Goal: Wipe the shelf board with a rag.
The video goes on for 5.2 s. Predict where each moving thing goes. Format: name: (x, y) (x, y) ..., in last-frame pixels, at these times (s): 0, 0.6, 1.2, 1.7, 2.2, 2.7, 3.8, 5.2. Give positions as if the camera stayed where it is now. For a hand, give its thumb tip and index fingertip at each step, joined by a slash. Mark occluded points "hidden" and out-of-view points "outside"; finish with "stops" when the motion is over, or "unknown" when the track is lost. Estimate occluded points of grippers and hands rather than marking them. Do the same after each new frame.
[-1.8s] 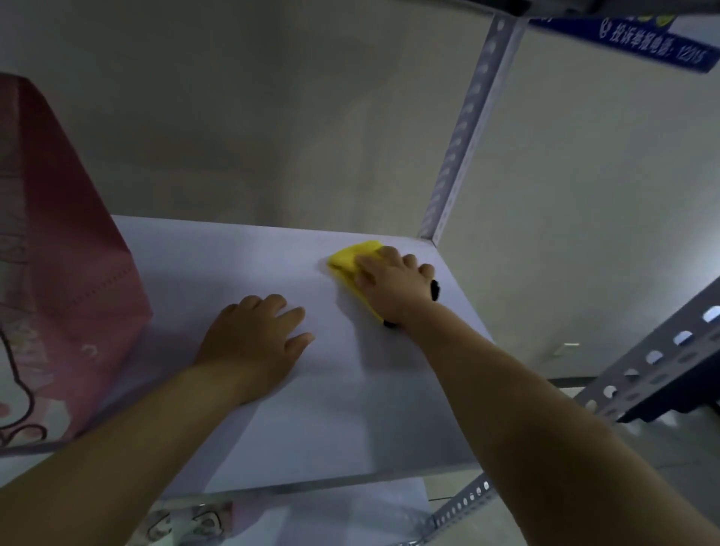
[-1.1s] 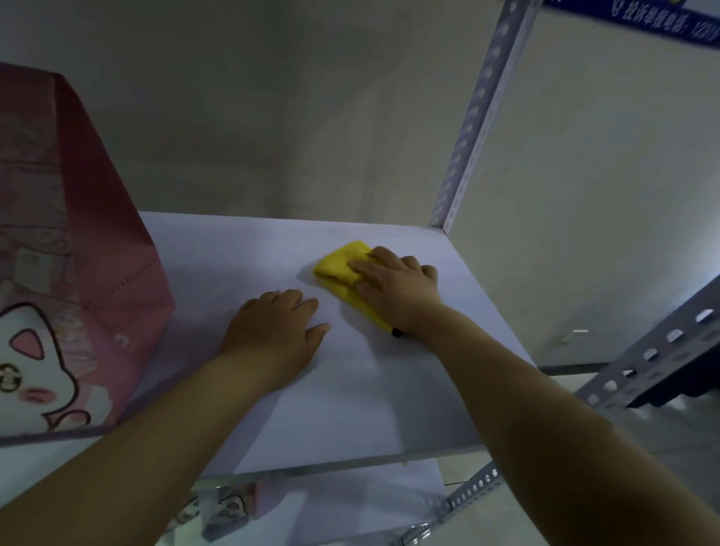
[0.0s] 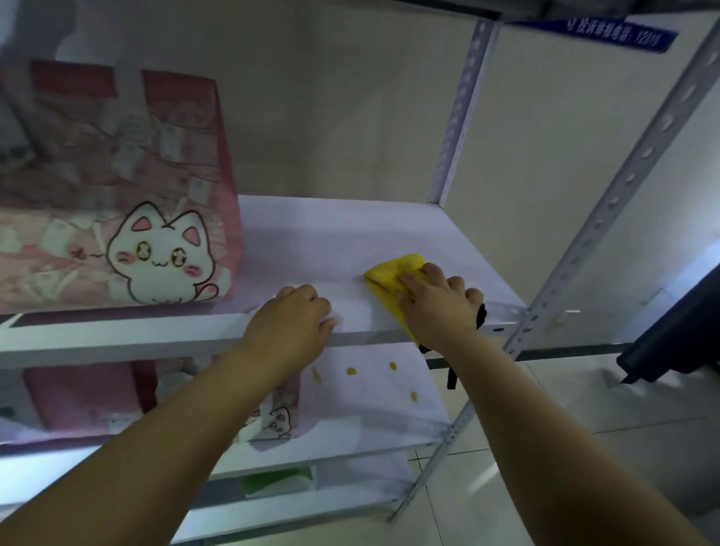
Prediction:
yellow rag with black trim: (403, 288) (430, 293) stops
pink cat-print bag with handwritten 39 label: (112, 191) (112, 191) (137, 198) (245, 178) (258, 174) (244, 172) stops
pink cat-print bag with printed label: hidden outside outside outside outside outside outside (24, 177)
left hand: (333, 314)/(323, 315) (142, 350)/(141, 329) (22, 295)/outside (133, 255)/(133, 231) (170, 249)/(147, 221) outside outside outside
right hand: (403, 291)/(400, 273) (265, 295)/(273, 280) (217, 264)/(222, 234) (323, 237)/(319, 214) (327, 226)/(349, 204) (175, 219)/(183, 209) outside (114, 283)/(120, 278)

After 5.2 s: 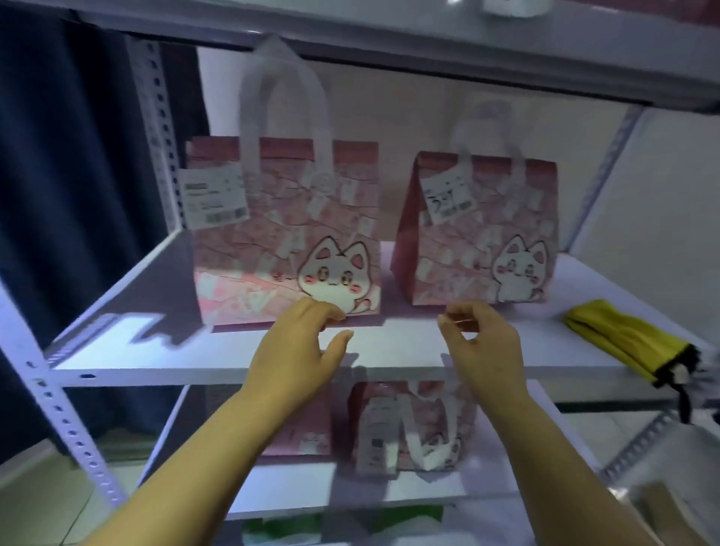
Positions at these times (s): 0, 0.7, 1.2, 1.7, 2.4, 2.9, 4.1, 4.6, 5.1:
yellow rag with black trim: (630, 340) (630, 340) (589, 325) (604, 358) (595, 504) (549, 462) (538, 425) (508, 425) (490, 400)
left hand: (348, 328)/(343, 312) (556, 347)/(550, 339) (565, 367)/(557, 359) (565, 415)/(559, 408) (539, 510)/(533, 502) (533, 511)/(523, 497) (503, 499)/(506, 482) (506, 486)/(504, 475) (501, 482)/(497, 473)
right hand: (442, 316)/(445, 312) (639, 337)/(635, 334) (600, 336)/(607, 312) (630, 371)/(625, 346) (622, 510)/(606, 487) (554, 472)/(551, 445) (544, 435)/(540, 414) (512, 437)/(501, 418) (494, 409)/(484, 393)

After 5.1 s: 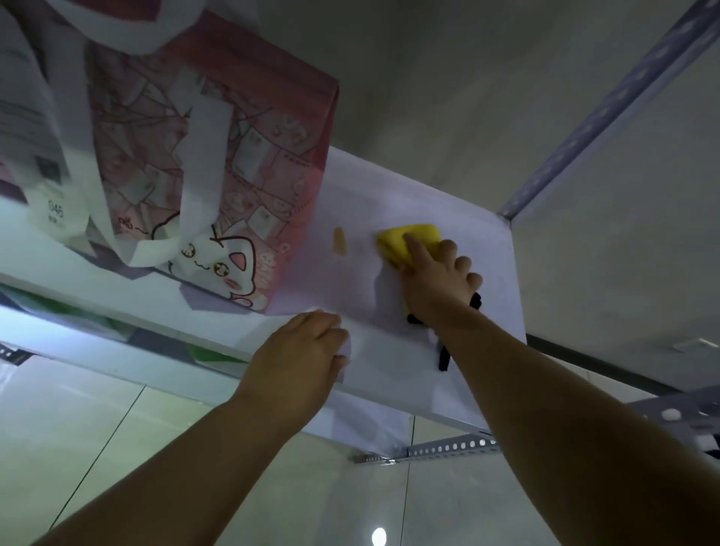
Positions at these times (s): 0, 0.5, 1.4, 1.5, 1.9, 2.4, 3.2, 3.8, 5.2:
yellow rag with black trim: (411, 250) (407, 267) (361, 228) (359, 255) (390, 257) (461, 296) (475, 324) (496, 356) (496, 356)
left hand: (334, 362)/(336, 346) (331, 374)/(321, 349) (332, 351)/(328, 339) (324, 371)/(317, 356) (321, 366)/(315, 353) (321, 360)/(317, 351) (322, 360)/(327, 344) (94, 274)/(79, 245) (219, 231)/(202, 163)
right hand: (410, 266)/(409, 238) (410, 289)/(406, 255) (359, 246)/(348, 217) (358, 277)/(340, 244) (385, 276)/(376, 244) (456, 324)/(457, 294) (429, 352)/(453, 304) (237, 274)/(271, 248) (373, 254)/(403, 230)

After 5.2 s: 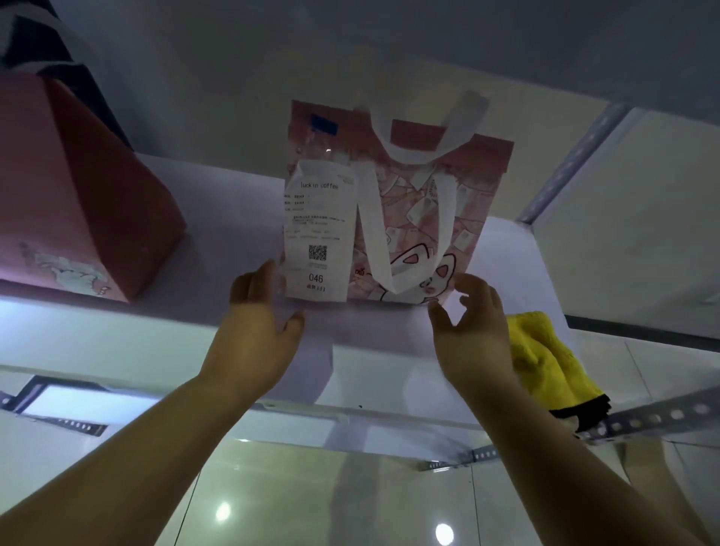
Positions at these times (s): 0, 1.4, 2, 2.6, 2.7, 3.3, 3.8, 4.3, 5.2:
yellow rag with black trim: (551, 369) (551, 369) (551, 369) (551, 369) (551, 369) (551, 369) (517, 339) (488, 354) (97, 347)
plain pink bag with long receipt: (68, 191) (34, 179) (73, 181) (189, 197) (184, 199) (208, 208) stops
left hand: (300, 310)/(275, 255) outside outside (23, 275)/(14, 226) (22, 277)/(11, 236) (219, 366)/(221, 352) (410, 384)/(409, 370) (394, 400)/(392, 386) outside
right hand: (432, 302)/(453, 274) (56, 263)/(96, 216) (92, 255)/(115, 207) (201, 251)/(242, 201) (202, 255)/(237, 206) (373, 370)/(374, 353) (527, 374)/(548, 334) (504, 379)/(506, 346) outside

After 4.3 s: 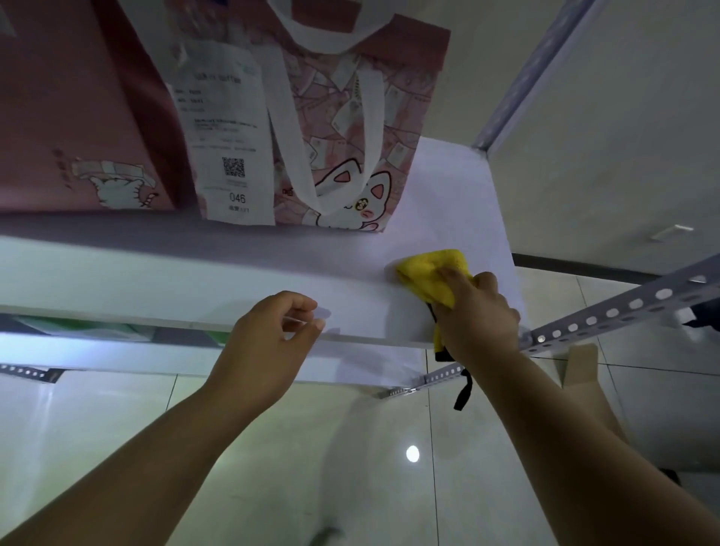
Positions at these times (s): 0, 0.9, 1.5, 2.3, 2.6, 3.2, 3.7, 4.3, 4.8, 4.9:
yellow rag with black trim: (436, 284) (37, 280) outside outside outside outside (139, 380) (311, 404) (354, 365) (355, 353)
left hand: (320, 317)/(319, 304) outside outside outside outside outside outside (186, 464)/(180, 451) (283, 404)/(281, 395) (294, 394)/(292, 383)
right hand: (438, 298)/(444, 267) outside outside outside outside outside outside (282, 450)/(285, 414) (338, 396)/(340, 373) (340, 383)/(344, 362)

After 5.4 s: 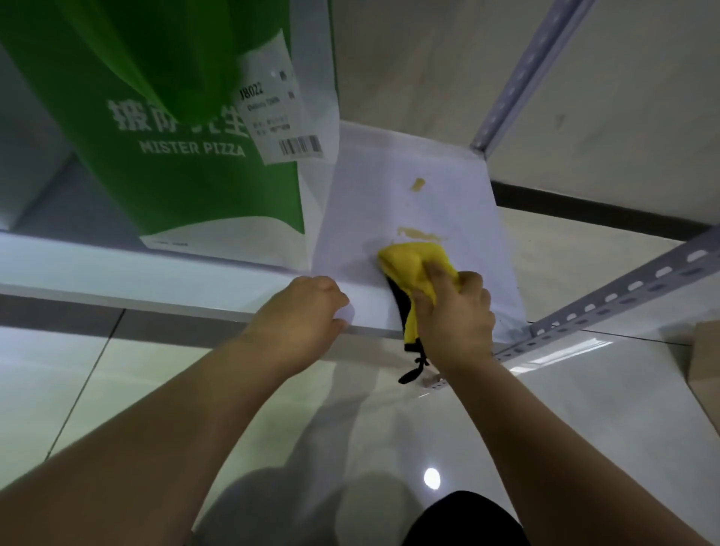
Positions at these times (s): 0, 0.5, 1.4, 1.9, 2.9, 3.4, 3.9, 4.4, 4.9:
yellow rag with black trim: (416, 276) (406, 224) (413, 277) (442, 200) (408, 190) (411, 266) (429, 282) stops
green Mister Pizza bag: (197, 124) (197, 124) (197, 124) (197, 124) (197, 124) (197, 124) (197, 124) (212, 78) (338, 76)
left hand: (341, 312)/(337, 319) (347, 311)/(349, 302) (360, 308)/(363, 302) (361, 307)/(363, 300) (351, 323)/(359, 312) (370, 298)/(357, 292) (187, 263)/(177, 258) (158, 205)/(138, 187) (267, 207)/(259, 165)
right hand: (419, 290)/(434, 262) (411, 243)/(410, 219) (420, 291)/(417, 261) (448, 231)/(451, 198) (429, 212)/(414, 181) (425, 283)/(413, 251) (333, 259)/(350, 215) (335, 211)/(339, 194) (388, 208)/(404, 179)

